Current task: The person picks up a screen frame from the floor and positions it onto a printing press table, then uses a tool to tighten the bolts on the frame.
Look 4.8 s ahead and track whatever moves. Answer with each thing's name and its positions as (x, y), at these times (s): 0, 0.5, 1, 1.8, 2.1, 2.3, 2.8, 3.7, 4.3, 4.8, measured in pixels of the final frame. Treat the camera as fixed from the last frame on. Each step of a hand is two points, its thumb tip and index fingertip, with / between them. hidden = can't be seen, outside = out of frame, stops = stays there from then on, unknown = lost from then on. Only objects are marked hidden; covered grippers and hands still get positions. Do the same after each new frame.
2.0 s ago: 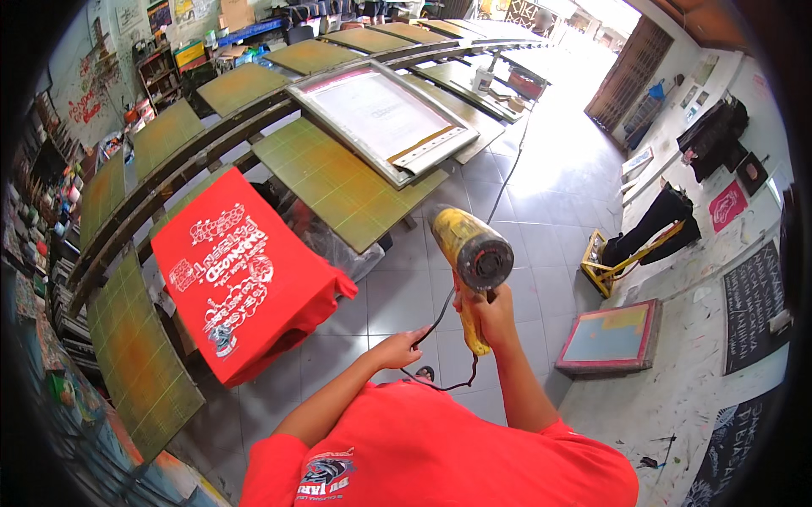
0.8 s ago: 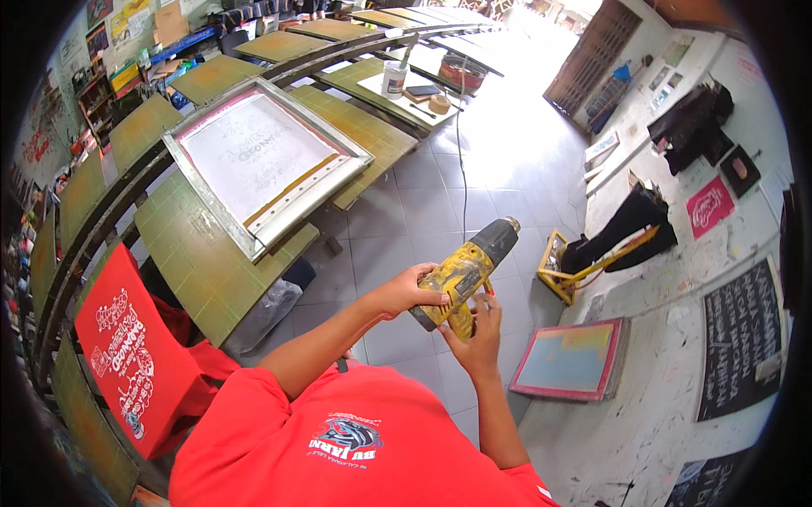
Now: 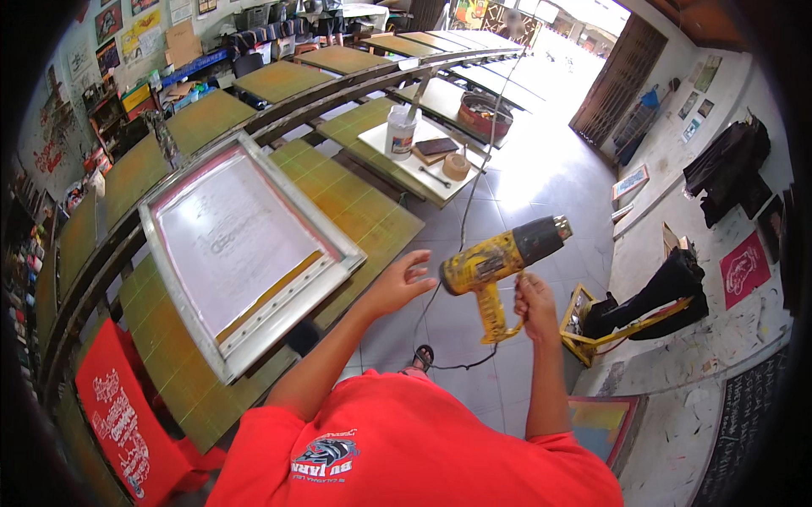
yellow and black heat gun: (497, 259) (584, 167) (543, 124) (576, 130) (562, 111) (526, 87) (437, 79) (435, 93) (467, 85) hidden
left hand: (432, 282)/(428, 254) (413, 307)/(411, 306) (464, 234)/(458, 226) (517, 163)/(504, 155) (524, 184)/(512, 174) (501, 212)/(492, 211) (454, 313)/(447, 317) (482, 342)/(479, 348) (471, 341)/(465, 348) (468, 427)/(461, 435)
right hand: (523, 279)/(516, 283) (597, 183)/(595, 189) (559, 134)/(560, 141) (593, 143)/(589, 144) (578, 122)/(574, 124) (536, 95)/(535, 99) (440, 81)/(438, 86) (433, 95)/(434, 100) (488, 89)/(484, 81) (473, 335)/(460, 343)

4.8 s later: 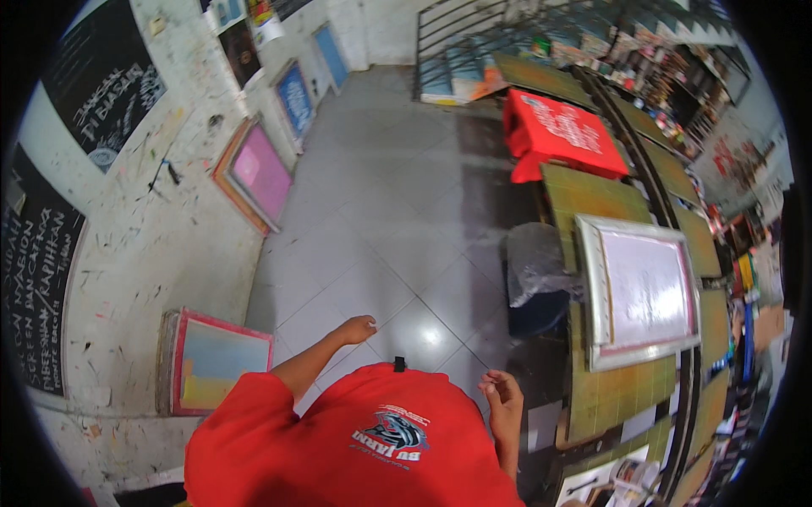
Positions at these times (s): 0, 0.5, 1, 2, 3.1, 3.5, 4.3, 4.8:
metal screen frame with pink mesh: (261, 172) (261, 172) (261, 172) (269, 171) (357, 153) (402, 86) (503, 103) (534, 134)
left hand: (376, 332)/(373, 324) (332, 326)/(326, 327) (256, 229)/(247, 229) (247, 181)/(240, 178) (292, 140)/(294, 131) (326, 99)/(323, 91) (416, 59)/(410, 68) (466, 68)/(460, 77)
right hand: (490, 386)/(491, 374) (456, 268)/(456, 264) (422, 151)/(424, 147) (380, 180)/(387, 182) (405, 112)/(403, 118) (425, 62)/(441, 68) (456, 109)/(470, 119) (492, 135)/(498, 144)

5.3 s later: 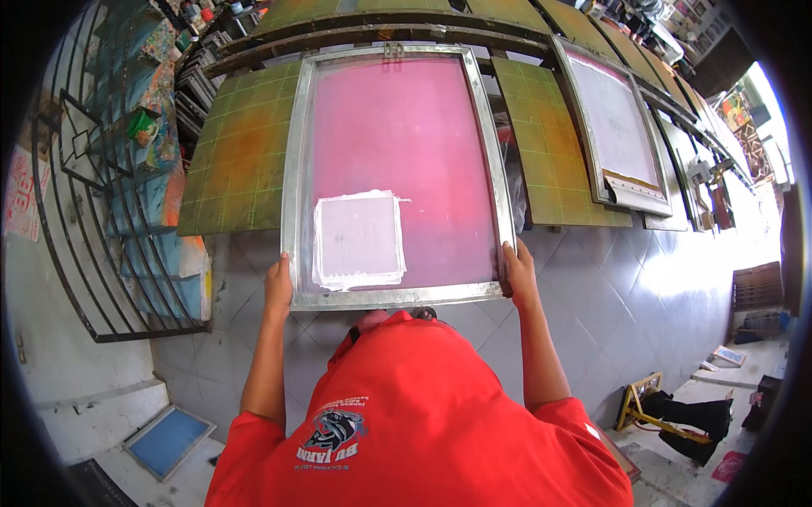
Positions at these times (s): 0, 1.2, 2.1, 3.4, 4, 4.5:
metal screen frame with pink mesh: (397, 167) (396, 148) (396, 137) (396, 139) stops
left hand: (282, 254)/(294, 270) (285, 223)/(296, 241) (293, 210)/(297, 222) (295, 216)/(302, 227) (297, 219)/(298, 221) (295, 233)/(284, 226)
right hand: (507, 244)/(503, 239) (501, 218)/(497, 217) (495, 215)/(499, 210) (493, 224)/(502, 217) stops

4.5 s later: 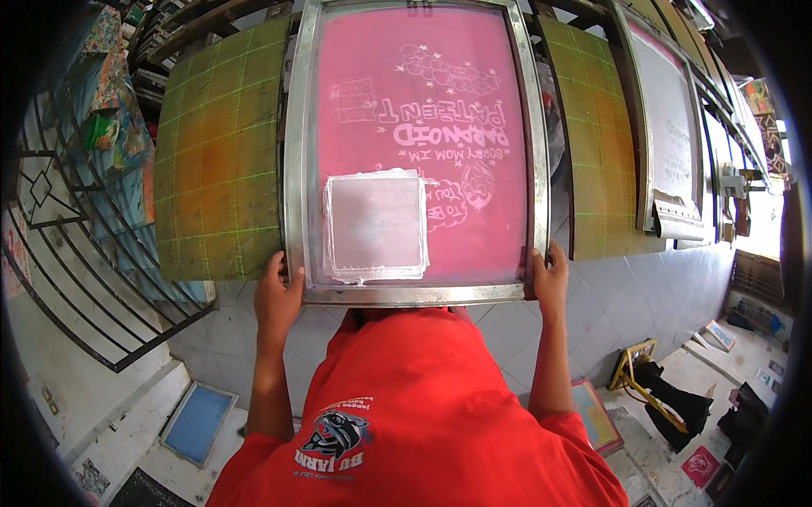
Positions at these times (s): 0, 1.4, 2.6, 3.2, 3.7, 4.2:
left hand: (299, 270)/(283, 256) (310, 285)/(292, 264) (304, 282)/(291, 270) stops
right hand: (536, 253)/(544, 239) (546, 251)/(548, 238) (547, 226)/(542, 218) stops

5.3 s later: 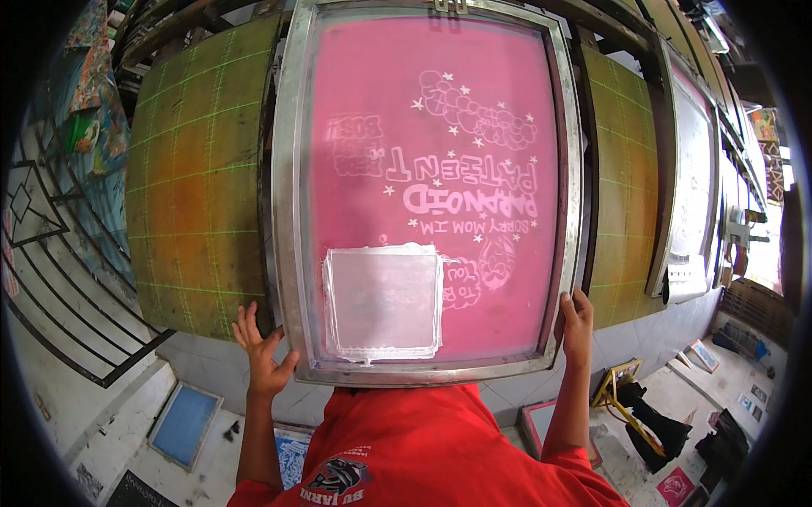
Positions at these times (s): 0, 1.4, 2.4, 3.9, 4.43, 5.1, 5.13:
left hand: (300, 352)/(285, 330) (287, 349)/(274, 322) (212, 331)/(208, 307) (326, 414)/(328, 411) (272, 363)/(273, 354) (266, 323)/(255, 301) (267, 319)/(255, 296)
right hand: (564, 296)/(557, 288) (558, 294)/(552, 283) (505, 372)/(491, 365) (499, 364)/(497, 361) (535, 349)/(523, 341) (568, 319)/(553, 307) (567, 319)/(553, 307)

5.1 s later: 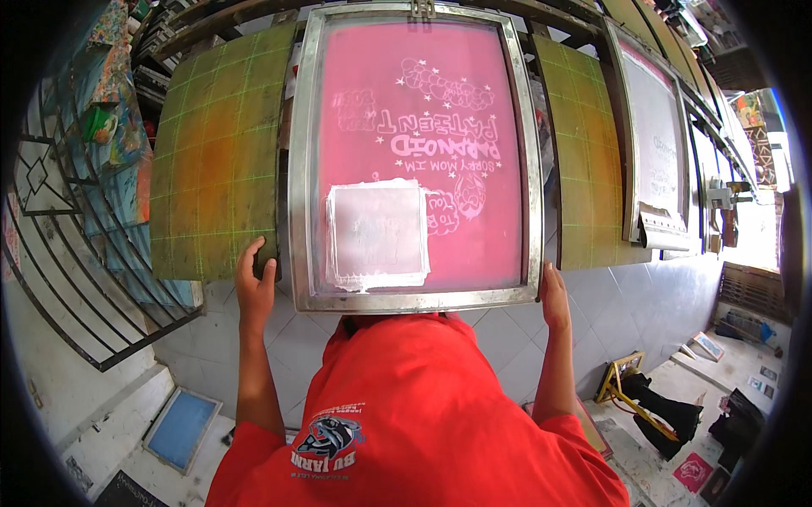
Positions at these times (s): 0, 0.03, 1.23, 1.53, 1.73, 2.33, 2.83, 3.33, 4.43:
left hand: (272, 260)/(264, 241) (273, 256)/(264, 237) (294, 247)/(282, 237) stops
right hand: (549, 264)/(534, 257) (548, 263)/(534, 257) (540, 228)/(528, 222) (540, 227)/(528, 222) (540, 227)/(529, 222) (542, 228)/(532, 224) stops

